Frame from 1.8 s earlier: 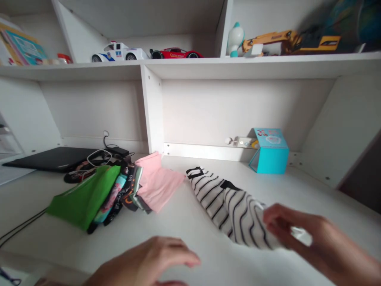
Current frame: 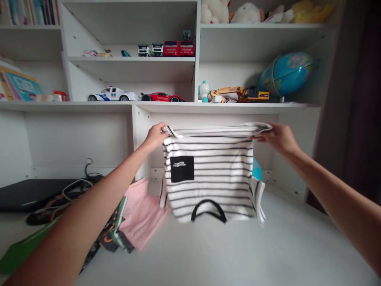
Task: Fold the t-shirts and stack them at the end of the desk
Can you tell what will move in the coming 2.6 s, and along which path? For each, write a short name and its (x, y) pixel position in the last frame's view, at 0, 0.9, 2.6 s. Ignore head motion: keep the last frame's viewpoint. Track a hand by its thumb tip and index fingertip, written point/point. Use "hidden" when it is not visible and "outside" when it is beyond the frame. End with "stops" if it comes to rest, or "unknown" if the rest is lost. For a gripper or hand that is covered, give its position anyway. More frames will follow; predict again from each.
white t-shirt with black stripes: (212, 173) (215, 235) (223, 225)
left hand: (170, 135)/(171, 131) (200, 221)/(195, 206) (200, 196)/(195, 189)
right hand: (261, 133)/(254, 132) (234, 224)/(232, 210) (227, 262)/(215, 239)

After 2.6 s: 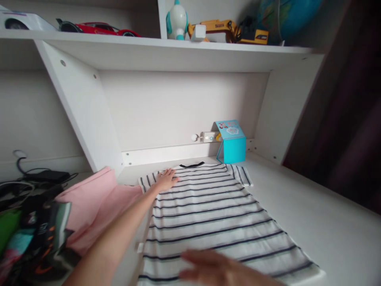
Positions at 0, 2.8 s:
left hand: (181, 178)/(176, 171) (146, 175)/(147, 174)
right hand: (217, 271)/(200, 238) (237, 185)/(239, 177)

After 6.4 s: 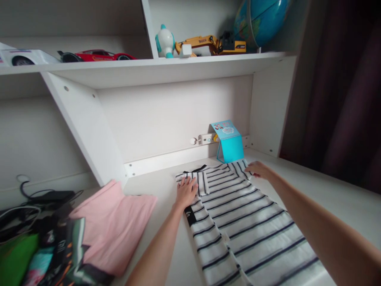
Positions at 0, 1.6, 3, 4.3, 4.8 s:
white t-shirt with black stripes: hidden (218, 210) (218, 210) (227, 221) (227, 221)
left hand: (197, 184)/(195, 178) (194, 185)/(195, 179) (198, 175)/(196, 179) (204, 180)/(200, 174) outside

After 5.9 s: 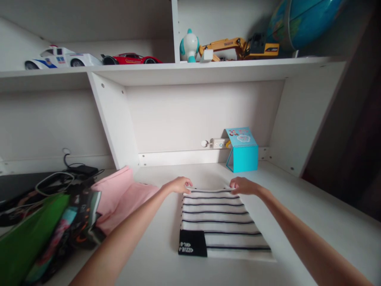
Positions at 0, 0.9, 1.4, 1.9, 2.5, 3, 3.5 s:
white t-shirt with black stripes: (219, 222) (219, 230) (222, 230) (249, 265) (330, 236) (343, 251) (370, 284)
pink t-shirt: (122, 199) (122, 199) (122, 199) (122, 199) (122, 199) (122, 199) (131, 206)
left hand: (191, 195)/(191, 190) (172, 215)/(188, 214) (169, 222)/(180, 210) (171, 224)/(180, 215) (173, 222)/(179, 215) (171, 225)/(180, 220) (138, 184)/(143, 179)
right hand: (231, 191)/(232, 189) (245, 284)/(230, 267) (235, 242)/(232, 229) (253, 263)/(258, 232) (305, 242)/(308, 223) unknown

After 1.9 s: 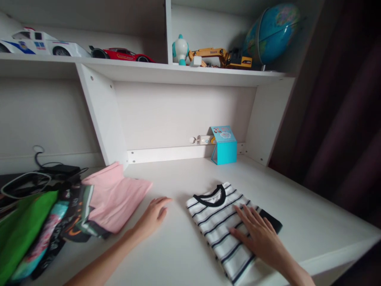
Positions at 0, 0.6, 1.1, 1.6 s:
white t-shirt with black stripes: (229, 226) (281, 198) (285, 203) (293, 210)
pink t-shirt: (116, 197) (116, 197) (116, 197) (125, 198)
left hand: (165, 209)/(173, 201) (167, 207)/(172, 201) (165, 210)/(173, 205) (130, 177)/(135, 174)
right hand: (233, 229)/(236, 207) (267, 209)/(270, 196) unknown

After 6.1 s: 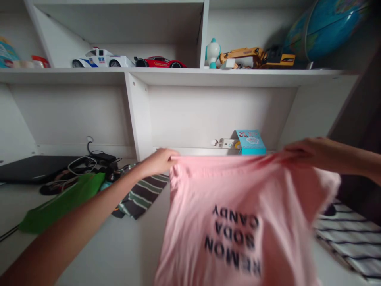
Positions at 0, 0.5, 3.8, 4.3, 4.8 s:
pink t-shirt: (241, 222) (214, 171) (234, 217) (234, 217) (233, 221)
left hand: (176, 161)/(170, 166) (174, 186)/(173, 193) (201, 178)/(199, 172) (207, 183)/(208, 177) (197, 173)/(198, 167)
right hand: (282, 156)/(287, 161) (291, 193)/(285, 187) unknown

